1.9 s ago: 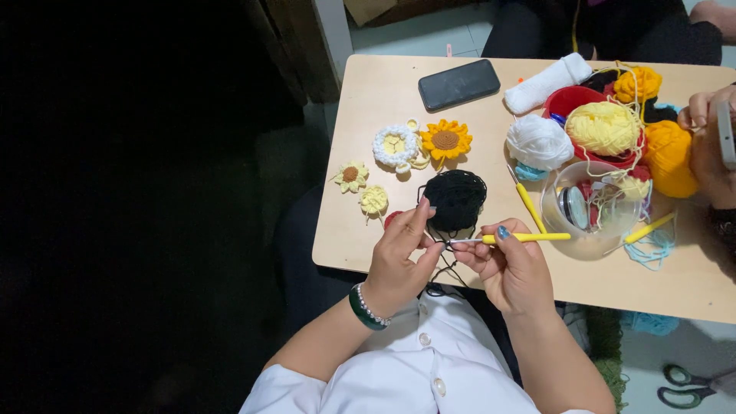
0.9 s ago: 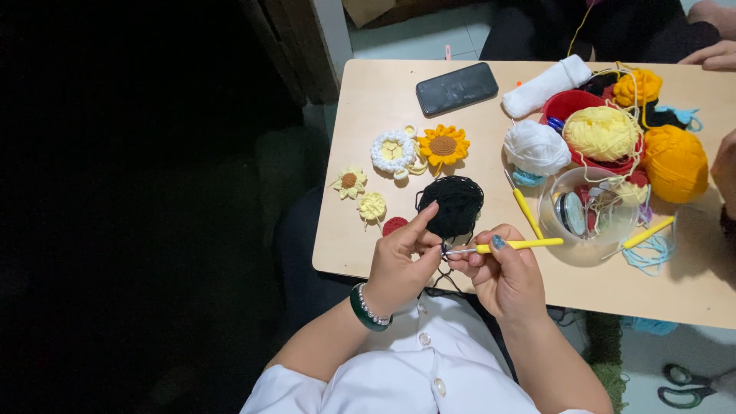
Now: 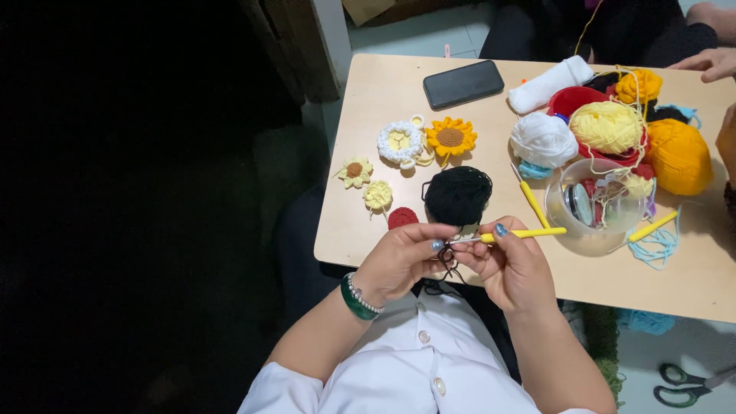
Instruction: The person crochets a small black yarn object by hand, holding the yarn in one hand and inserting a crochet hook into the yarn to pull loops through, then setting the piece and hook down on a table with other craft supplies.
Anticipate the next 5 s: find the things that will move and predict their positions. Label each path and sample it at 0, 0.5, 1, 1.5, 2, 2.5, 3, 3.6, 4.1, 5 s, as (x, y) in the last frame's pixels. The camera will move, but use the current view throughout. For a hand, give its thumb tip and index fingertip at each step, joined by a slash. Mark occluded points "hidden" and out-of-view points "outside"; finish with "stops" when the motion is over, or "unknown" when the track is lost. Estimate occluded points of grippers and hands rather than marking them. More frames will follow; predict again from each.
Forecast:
yellow-handled crochet hook: (507, 236) (514, 238) (508, 238) (504, 238) (503, 238) (514, 238) (511, 239) (509, 242) (514, 249) (489, 244)
small black crochet piece: (446, 247) (450, 250) (450, 251) (455, 244) (456, 243) (462, 247) (460, 251) (460, 256) (452, 256) (447, 246)
left hand: (439, 243)/(451, 230) (442, 250)/(447, 240) (433, 248)/(454, 239) (452, 253)/(450, 237) (457, 249)/(454, 232) (458, 258)/(455, 252) (453, 262)/(451, 260) (457, 270)/(460, 271) (445, 255)/(450, 222) (453, 252)/(443, 213)
right hand: (501, 228)/(491, 228) (510, 230)/(499, 230) (508, 230)/(496, 231) (506, 231)/(493, 229) (508, 230)/(494, 228) (521, 230)/(505, 226) (518, 231)/(501, 227) (513, 234)/(497, 232) (514, 245)/(501, 241) (495, 236)/(481, 236)

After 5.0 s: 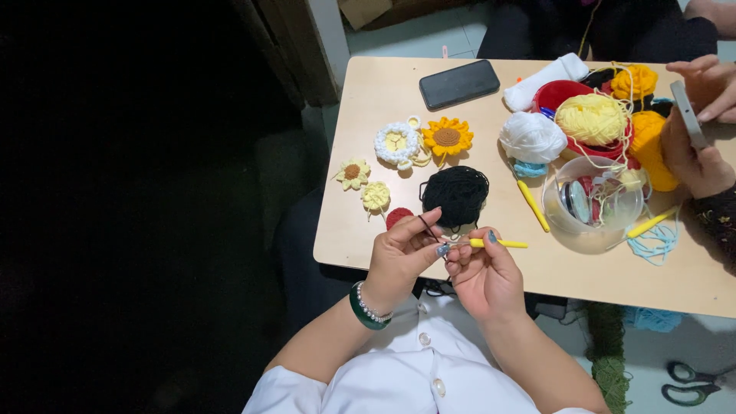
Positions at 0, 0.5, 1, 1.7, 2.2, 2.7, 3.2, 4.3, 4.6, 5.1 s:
yellow-handled crochet hook: (485, 243) (487, 246) (478, 246) (470, 248) (473, 245) (472, 246) (477, 248) (486, 259) (490, 261) (495, 275)
small black crochet piece: (443, 245) (437, 243) (428, 246) (438, 248) (435, 243) (433, 245) (434, 245) (437, 260) (440, 254) (452, 284)
left hand: (449, 251)/(438, 212) (441, 244)/(430, 200) (433, 247)/(425, 199) (443, 257)/(434, 208) (437, 248)/(429, 207) (436, 250)/(430, 204) (433, 245)/(416, 191) (445, 274)/(449, 224) (434, 273)/(447, 214) (439, 319)/(469, 254)
right hand: (491, 234)/(477, 234) (484, 241)/(473, 236) (478, 240)/(469, 237) (474, 240)/(460, 239) (477, 238)/(464, 235) (477, 238)/(462, 236) (474, 238)/(465, 237) (486, 256)/(471, 251) (491, 256)/(476, 250) (503, 272)/(485, 267)

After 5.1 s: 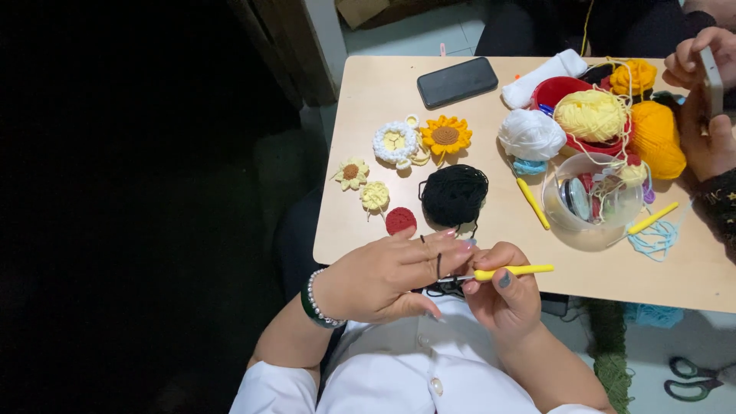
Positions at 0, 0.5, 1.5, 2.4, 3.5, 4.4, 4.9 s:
yellow-handled crochet hook: (496, 274) (493, 256) (489, 260) (498, 278) (514, 279) (510, 260) (511, 246)
small black crochet piece: (452, 283) (442, 245) (449, 243) (447, 255) (452, 281) (459, 248) (466, 242)
left hand: (439, 318)/(469, 253) (448, 256)/(450, 218) (454, 247)/(436, 197) (444, 266)/(428, 206) (452, 279)/(461, 228) (459, 254)/(453, 208) (461, 253)/(453, 215)
right hand: (504, 270)/(485, 266) (490, 250)/(476, 242) (492, 255)/(475, 244) (494, 284)/(485, 269) (509, 281)/(491, 276) (502, 250)/(492, 246) (517, 240)/(505, 237)

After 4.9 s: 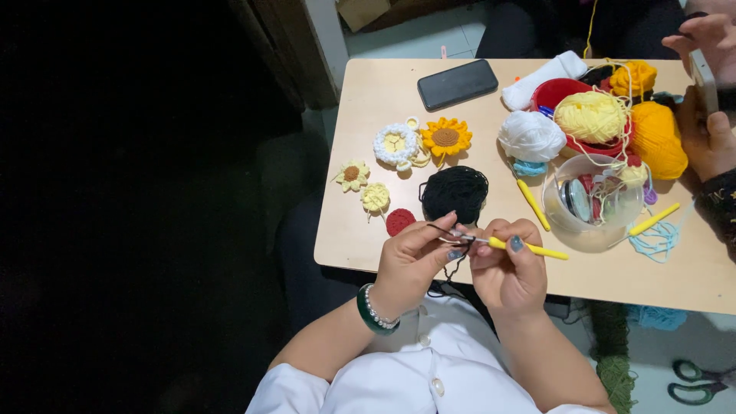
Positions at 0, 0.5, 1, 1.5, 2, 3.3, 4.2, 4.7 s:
yellow-handled crochet hook: (508, 246) (528, 246) (479, 289) (507, 302) (532, 266) (514, 253) (500, 229) (505, 233)
small black crochet piece: (463, 241) (461, 258) (464, 251) (461, 250) (464, 256) (464, 256) (456, 235) (458, 235)
left hand: (459, 253)/(451, 215) (448, 254)/(466, 228) (457, 258)/(459, 217) (448, 249)/(466, 223) (455, 245)/(479, 233) (450, 241)/(468, 211) (449, 245)/(452, 198) (440, 237)/(460, 204)
right hand: (515, 239)/(503, 237) (511, 247)/(495, 252) (462, 272)/(465, 263) (476, 274)/(470, 274) (512, 263)/(501, 262) (510, 250)/(499, 250) (498, 221)/(490, 219) (501, 225)/(495, 220)

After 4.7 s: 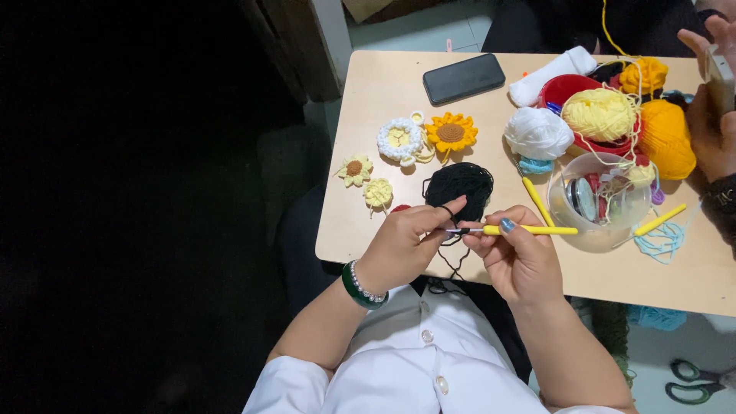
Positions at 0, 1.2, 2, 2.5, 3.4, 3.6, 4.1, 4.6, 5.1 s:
yellow-handled crochet hook: (511, 230) (525, 221) (524, 224) (517, 226) (510, 233) (509, 232) (510, 231) (507, 237) (504, 238)
small black crochet piece: (462, 232) (461, 223) (459, 234) (464, 231) (450, 223) (449, 222) (453, 225) (452, 231) (451, 232)
left hand: (444, 234)/(466, 201) (444, 241)/(453, 173) (450, 244)/(460, 198) (461, 239)/(460, 185) (450, 229)/(446, 179) (447, 228)/(444, 175) (447, 228)/(440, 173) (446, 233)/(439, 178) (447, 236)/(442, 178)
right hand: (506, 222)/(500, 217) (509, 214)/(505, 212) (507, 219)/(497, 215) (514, 217)/(504, 213) (484, 225)/(477, 218) (485, 225)/(480, 217) (503, 226)/(496, 218) (507, 233)/(494, 220) (500, 238)/(488, 223)

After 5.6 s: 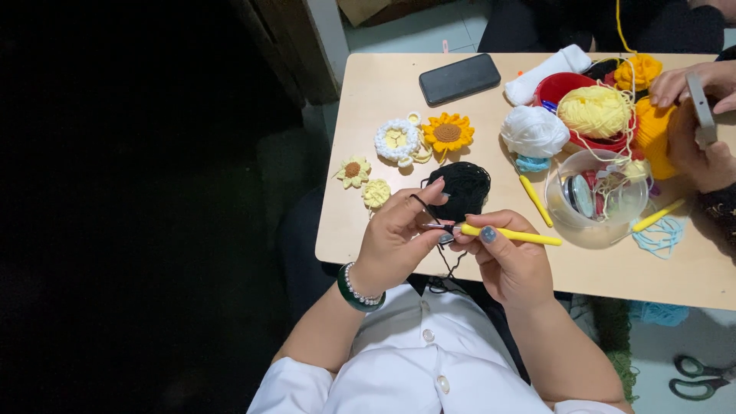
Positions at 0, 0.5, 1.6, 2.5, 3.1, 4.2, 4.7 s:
yellow-handled crochet hook: (491, 232) (491, 235) (490, 236) (493, 237) (493, 239) (504, 247) (496, 244)
left hand: (446, 233)/(439, 177) (447, 238)/(439, 180) (451, 243)/(432, 171) (455, 242)/(430, 170) (454, 248)/(444, 181) (456, 237)/(401, 180) (460, 245)/(407, 181)
right hand: (487, 232)/(473, 218) (488, 232)/(476, 218) (482, 233)/(467, 222) (486, 230)/(471, 221) (480, 236)/(471, 227) (493, 237)/(487, 235) (503, 241)/(499, 237)

